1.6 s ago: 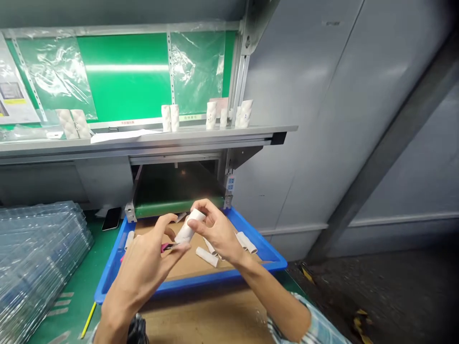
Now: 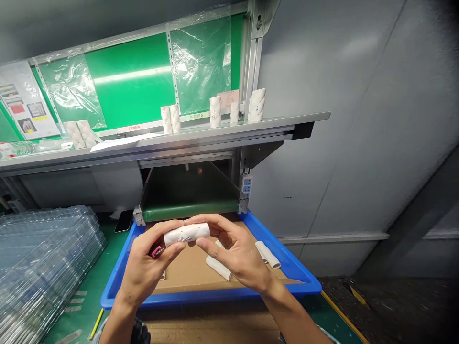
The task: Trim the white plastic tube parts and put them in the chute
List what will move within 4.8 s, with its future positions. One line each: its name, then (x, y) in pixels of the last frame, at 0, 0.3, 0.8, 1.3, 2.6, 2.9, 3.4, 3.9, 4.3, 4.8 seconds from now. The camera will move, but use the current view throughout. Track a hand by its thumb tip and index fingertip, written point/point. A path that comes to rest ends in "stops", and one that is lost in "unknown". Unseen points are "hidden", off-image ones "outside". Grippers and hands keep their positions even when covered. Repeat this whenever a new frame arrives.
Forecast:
white plastic tube: (186, 234) (187, 234) (188, 234) (191, 233) (192, 234) (189, 241) (188, 243) (188, 239) (188, 241) (192, 245)
pink utility knife: (156, 250) (157, 250) (158, 250) (156, 249) (172, 235) (172, 246) (173, 249) (171, 249) (174, 251) (175, 252)
left hand: (184, 240)/(185, 226) (186, 241)/(186, 225) (184, 238)/(184, 225) (184, 240)/(183, 225) (175, 238)/(176, 248) (190, 245)/(175, 252) (189, 245)/(176, 256) (189, 244)/(178, 254) (192, 246)/(179, 257) (196, 248)/(178, 261)
right hand: (195, 241)/(190, 223) (196, 239)/(189, 221) (195, 240)/(190, 221) (195, 242)/(190, 224) (194, 240)/(184, 227) (191, 249)/(180, 232) (191, 248)/(180, 234) (194, 246)/(182, 233) (191, 247)/(183, 230) (191, 245)/(189, 236)

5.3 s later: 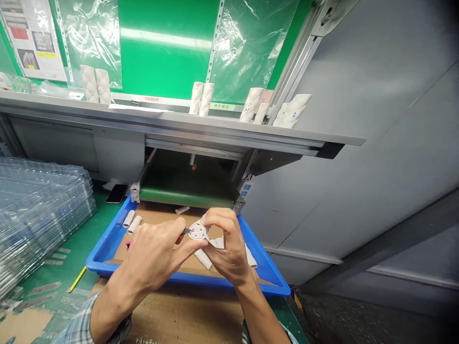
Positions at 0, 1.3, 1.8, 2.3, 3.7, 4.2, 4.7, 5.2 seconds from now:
white plastic tube: (198, 232) (203, 224) (203, 221) (203, 222) (201, 224) (201, 237) (205, 227) (206, 218)
pink utility knife: (180, 235) hidden hidden hidden (175, 223) (168, 236) (178, 259) (183, 221)
left hand: (205, 236)/(177, 245) (198, 230)/(194, 233) (190, 225)/(201, 207) (188, 227)/(200, 212) (191, 226)/(195, 203) (202, 240)/(207, 226) (209, 255)/(219, 249) (180, 220)/(177, 229)
right hand: (198, 229)/(200, 221) (194, 227)/(193, 210) (200, 221)/(202, 212) (202, 222)/(202, 213) (198, 227)/(201, 209) (195, 238)/(217, 201) (214, 216)/(189, 206) (199, 224)/(201, 204)

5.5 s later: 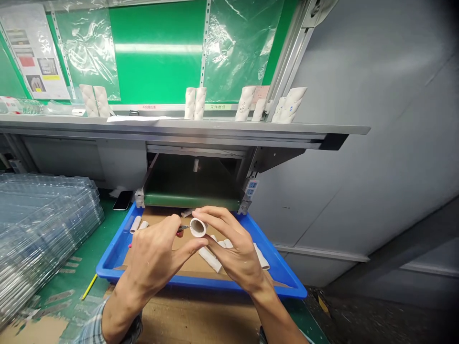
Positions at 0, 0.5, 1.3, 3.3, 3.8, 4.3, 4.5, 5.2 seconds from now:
white plastic tube: (196, 165) (196, 165) (196, 165) (196, 165) (181, 168) (189, 234) (216, 256) (213, 218)
pink utility knife: (179, 230) (179, 231) (180, 239) hidden hidden outside (155, 256) (172, 229)
left hand: (203, 237)/(180, 238) (200, 234)/(177, 240) (201, 238)/(200, 224) unknown
right hand: (199, 232)/(193, 213) (201, 231)/(191, 215) (206, 212)/(193, 214) (192, 181)/(199, 174) (178, 172)/(180, 169) (180, 242)/(177, 222) (200, 258)/(198, 233) (217, 229)/(212, 210)

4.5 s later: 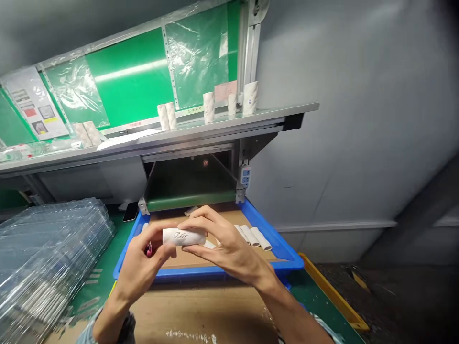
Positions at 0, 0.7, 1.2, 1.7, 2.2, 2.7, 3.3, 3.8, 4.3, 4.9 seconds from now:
white plastic tube: (184, 237) (190, 214) (189, 213) (191, 214) (188, 217) (189, 223) (189, 227) (185, 225) (186, 221) (187, 220)
pink utility knife: (149, 249) (166, 227) (165, 228) (166, 228) (175, 231) (177, 226) (180, 231) (177, 229) (180, 229) (180, 227)
left hand: (171, 240)/(170, 224) (186, 220)/(184, 210) (184, 218)/(185, 209) (184, 219)/(185, 209) (189, 224)/(185, 213) (193, 229)/(180, 232) (192, 230)/(179, 239) (190, 228)/(179, 237) stops
right hand: (183, 244)/(178, 225) (198, 220)/(194, 205) (197, 217)/(192, 204) (197, 220)/(192, 207) (190, 224)/(184, 210) (196, 230)/(179, 215) (197, 232)/(179, 219) (194, 230)/(181, 218) (191, 227)/(184, 213) (191, 222)/(190, 215)

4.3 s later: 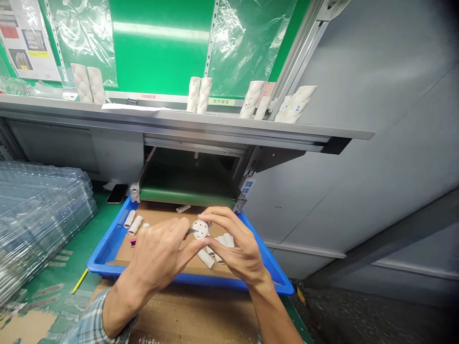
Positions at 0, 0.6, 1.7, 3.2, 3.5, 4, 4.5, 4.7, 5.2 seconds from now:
white plastic tube: (201, 228) (202, 227) (205, 225) (203, 224) (202, 230) (197, 230) (203, 235) (209, 250) (209, 220)
pink utility knife: (186, 233) (188, 231) (184, 218) hidden (171, 238) (166, 231) (163, 248) (160, 274) (170, 226)
left hand: (205, 235)/(182, 241) (204, 234)/(183, 241) (183, 222)/(192, 206) (186, 225)/(200, 210) (198, 230)/(204, 214) (193, 231)/(207, 223) (202, 243)/(216, 238) (202, 266)/(227, 261) (178, 223)/(175, 225)
right hand: (202, 234)/(198, 217) (203, 229)/(207, 222) (199, 227)/(202, 210) (201, 228)/(203, 215) (198, 236)/(217, 205) (195, 236)/(212, 208) (213, 217)/(187, 205) (219, 227)/(183, 217) (200, 224)/(204, 207)

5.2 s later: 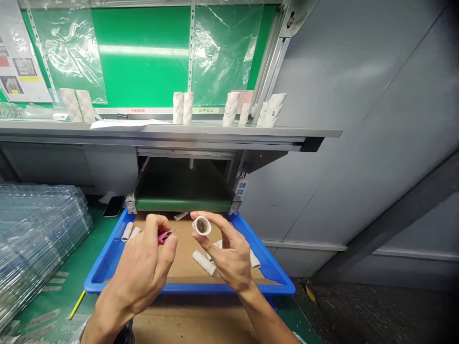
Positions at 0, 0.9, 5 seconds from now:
white plastic tube: (202, 226) (189, 237) hidden
white plastic tube: (191, 163) (191, 163) (153, 180)
pink utility knife: (164, 236) (174, 242) hidden
left hand: (171, 233)/(169, 235) (194, 243)/(171, 252) unknown
right hand: (193, 232)/(196, 214) (189, 245)/(183, 225) (153, 186)/(151, 178)

